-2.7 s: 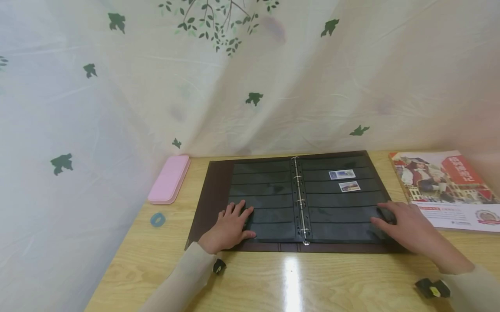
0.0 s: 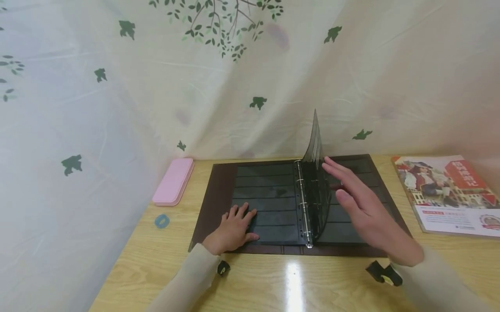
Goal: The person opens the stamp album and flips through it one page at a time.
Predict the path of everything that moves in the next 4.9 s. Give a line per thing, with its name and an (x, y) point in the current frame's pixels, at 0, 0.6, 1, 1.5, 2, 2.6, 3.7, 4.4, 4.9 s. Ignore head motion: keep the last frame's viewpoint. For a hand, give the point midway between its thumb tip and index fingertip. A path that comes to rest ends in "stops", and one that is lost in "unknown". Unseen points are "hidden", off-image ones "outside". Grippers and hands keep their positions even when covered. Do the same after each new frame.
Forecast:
black album page with two landscape stamps: (316, 184) (308, 178) (299, 178) (275, 184) (273, 194) (278, 196) (268, 200) stops
left hand: (258, 223) (258, 223) (252, 213) (233, 188) (263, 211) (272, 218) (262, 221) (257, 225) unknown
right hand: (331, 178) (316, 183) (307, 195) (298, 217) (294, 223) (309, 212) (295, 212) (300, 207) unknown

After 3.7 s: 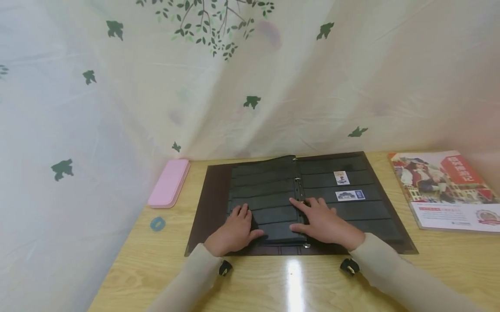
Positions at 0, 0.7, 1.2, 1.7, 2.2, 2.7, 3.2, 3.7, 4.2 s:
black album page with white and blue stamps: (345, 197) (345, 197) (345, 197) (345, 197) (345, 197) (345, 198) (344, 197) (344, 197) (332, 195)

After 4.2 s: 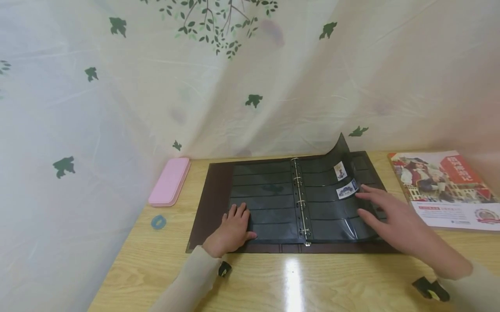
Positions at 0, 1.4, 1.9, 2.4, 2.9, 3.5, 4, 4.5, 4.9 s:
black album page with white and blue stamps: (334, 192) (315, 179) (309, 178) (296, 173) (285, 171) (268, 189) (273, 194) stops
left hand: (254, 222) (254, 222) (254, 222) (254, 222) (249, 214) (238, 188) (264, 212) (266, 217) (266, 218)
right hand: (356, 204) (331, 174) (320, 176) (307, 188) (298, 199) (289, 216) (287, 222) (305, 207) (305, 208)

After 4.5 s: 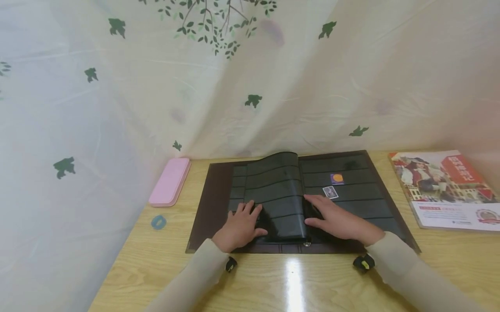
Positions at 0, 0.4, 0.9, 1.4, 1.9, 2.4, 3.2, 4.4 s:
black album page with white and blue stamps: (274, 196) (274, 195) (272, 196) (272, 197) (265, 199) stops
left hand: (266, 218) (266, 218) (264, 218) (262, 218) (251, 222) stops
right hand: (305, 207) (304, 208) (302, 207) (299, 206) (291, 211) (289, 213) (293, 214) (343, 204)

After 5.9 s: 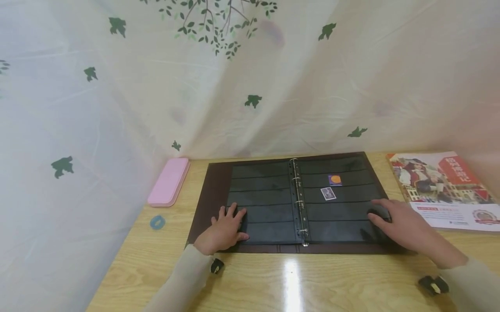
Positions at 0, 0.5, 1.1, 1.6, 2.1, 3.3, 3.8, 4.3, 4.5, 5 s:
black album page with orange and grey stamps: (343, 198) (335, 194) (333, 184) (322, 180) (311, 175) (266, 188) (269, 196) stops
right hand: (369, 208) (364, 198) (369, 176) (351, 170) (330, 176) (295, 211) (292, 216) (294, 214) (300, 207) (298, 206)

